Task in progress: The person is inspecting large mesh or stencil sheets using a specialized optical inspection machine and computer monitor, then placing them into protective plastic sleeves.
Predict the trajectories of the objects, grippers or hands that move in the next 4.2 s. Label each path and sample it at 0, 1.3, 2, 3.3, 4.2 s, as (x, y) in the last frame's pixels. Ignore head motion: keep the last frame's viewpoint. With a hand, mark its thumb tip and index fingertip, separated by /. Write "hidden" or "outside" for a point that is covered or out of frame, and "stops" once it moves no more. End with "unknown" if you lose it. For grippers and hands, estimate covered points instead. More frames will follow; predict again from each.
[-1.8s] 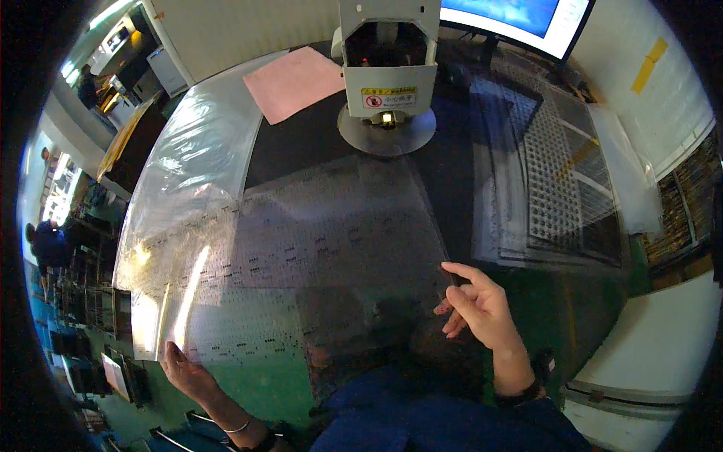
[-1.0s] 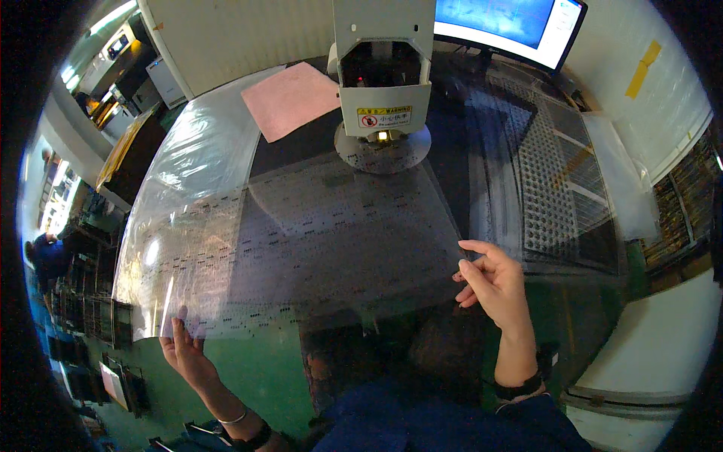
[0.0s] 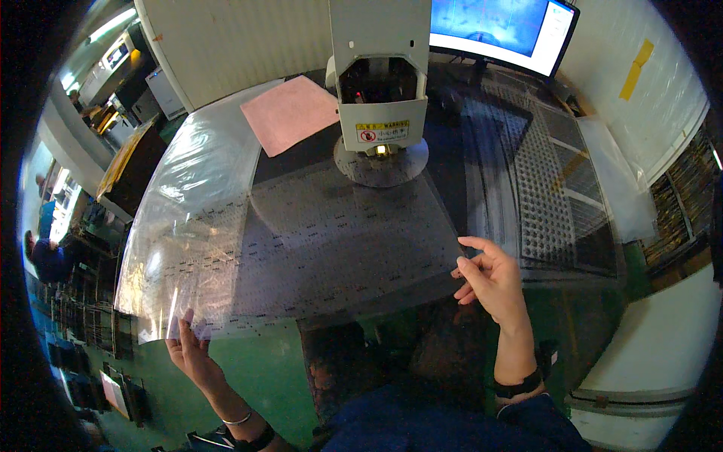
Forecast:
transparent film sheet with black dot pattern: (299, 246) (300, 248) (298, 291) (299, 255) (298, 250)
left hand: (179, 323)/(176, 317) (175, 328)/(176, 323) (175, 359)/(176, 347) (173, 330)/(175, 325) (177, 330)/(186, 328)

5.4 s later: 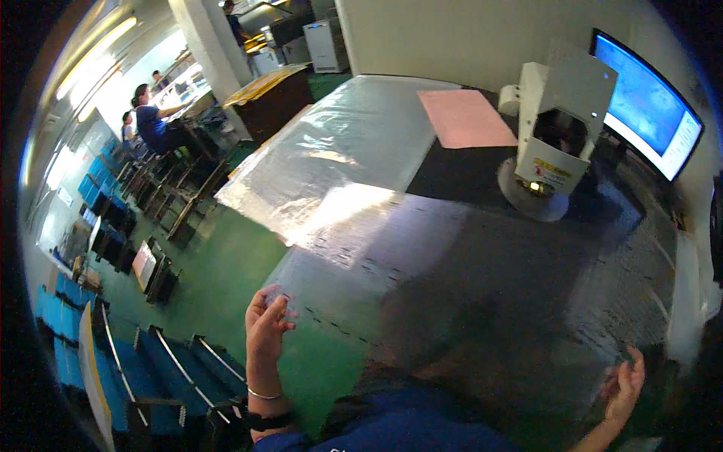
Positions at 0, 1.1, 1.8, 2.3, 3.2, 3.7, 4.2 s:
transparent film sheet with black dot pattern: (452, 292) (565, 324) (563, 316) (568, 312) (580, 319) (550, 331) (565, 323)
left hand: (278, 296)/(281, 294) (464, 353)/(482, 315) (474, 345)/(490, 301) (474, 341)/(489, 298) (465, 340)/(476, 300) (449, 344)/(470, 332) (477, 328)/(495, 319)
right hand: (626, 359)/(630, 347) (647, 435)/(652, 426) (648, 429)/(653, 420) (647, 426)/(652, 418) (648, 418)/(649, 411) (637, 436)/(653, 420) unknown

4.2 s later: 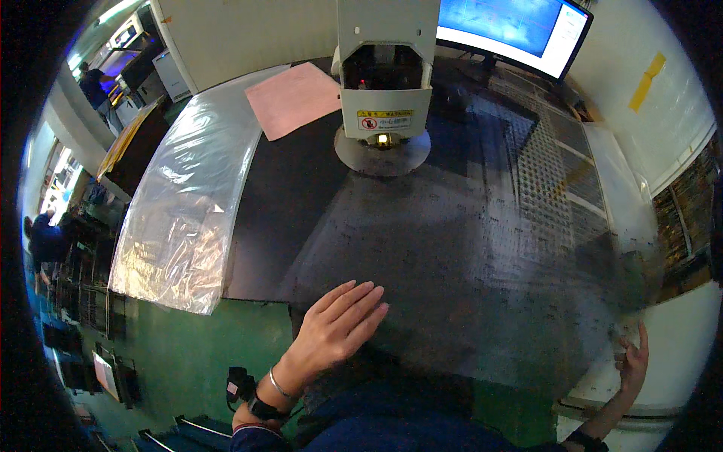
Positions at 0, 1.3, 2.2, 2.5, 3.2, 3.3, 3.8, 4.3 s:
transparent film sheet with black dot pattern: (480, 271) (482, 258) (502, 266) (493, 308) (425, 291) (396, 256) (92, 201) (84, 197)
left hand: (369, 324)/(384, 308) (367, 294)/(386, 275) (367, 294)/(385, 278) (342, 394)/(350, 375) (255, 320)/(264, 317) (188, 318)/(196, 309) unknown
right hand: (631, 346)/(643, 323) (630, 336)/(643, 314) (626, 338)/(636, 314) (627, 357)/(638, 333) (625, 310)/(630, 288) (623, 287)/(625, 265) (613, 167)/(612, 145) (625, 163)/(626, 142)

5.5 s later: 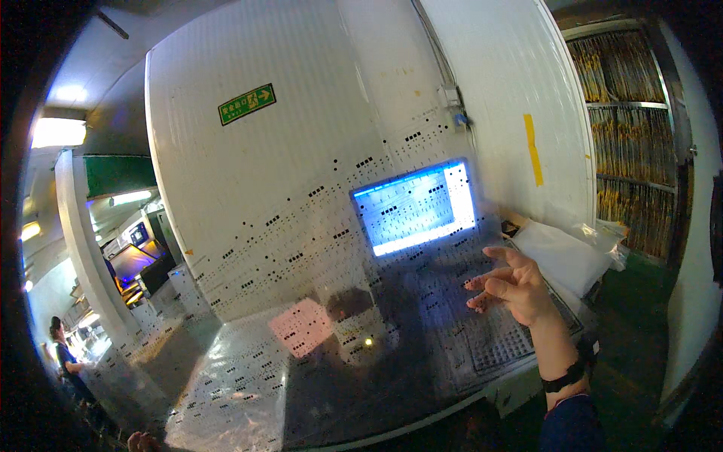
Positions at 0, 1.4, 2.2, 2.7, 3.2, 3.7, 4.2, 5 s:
transparent film sheet with black dot pattern: (311, 299) (295, 376) (382, 324) (510, 311) (501, 310) (462, 338) stops
large clear plastic sleeve: (232, 390) (232, 390) (232, 390) (232, 390) (232, 390) (232, 390) (239, 404) (243, 396)
left hand: (139, 420)/(133, 416) (201, 427)/(208, 426) (203, 327)/(231, 311) outside/(380, 446) outside outside (218, 451)/outside outside
right hand: (491, 280)/(483, 246) (440, 316)/(433, 307) (592, 323)/(589, 313) (586, 363)/(588, 352) (524, 352)/(528, 341) (530, 362)/(524, 364) (428, 379)/(425, 368) (291, 425)/(283, 421)

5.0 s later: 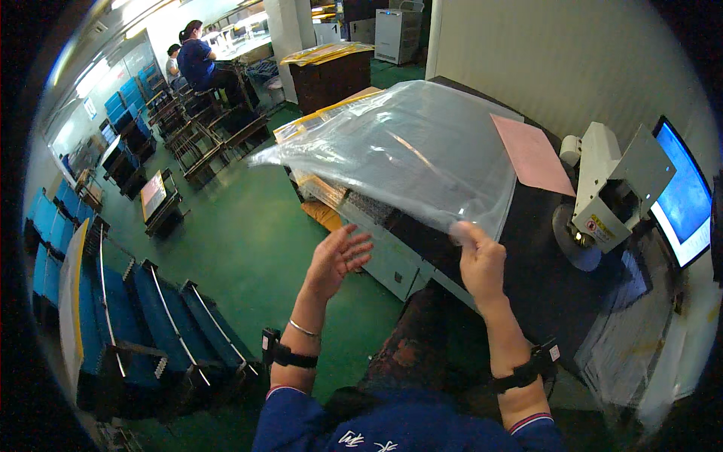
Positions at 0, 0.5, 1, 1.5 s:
transparent film sheet with dark grid pattern: hidden (381, 177) (360, 159) (197, 102)
left hand: (345, 233)/(357, 227) (338, 179)/(337, 181) (286, 140)/(290, 136) (99, 81)/(108, 63)
right hand: (464, 238)/(460, 226) (481, 223)/(473, 220) (423, 237)/(412, 216) (413, 233)/(409, 216)

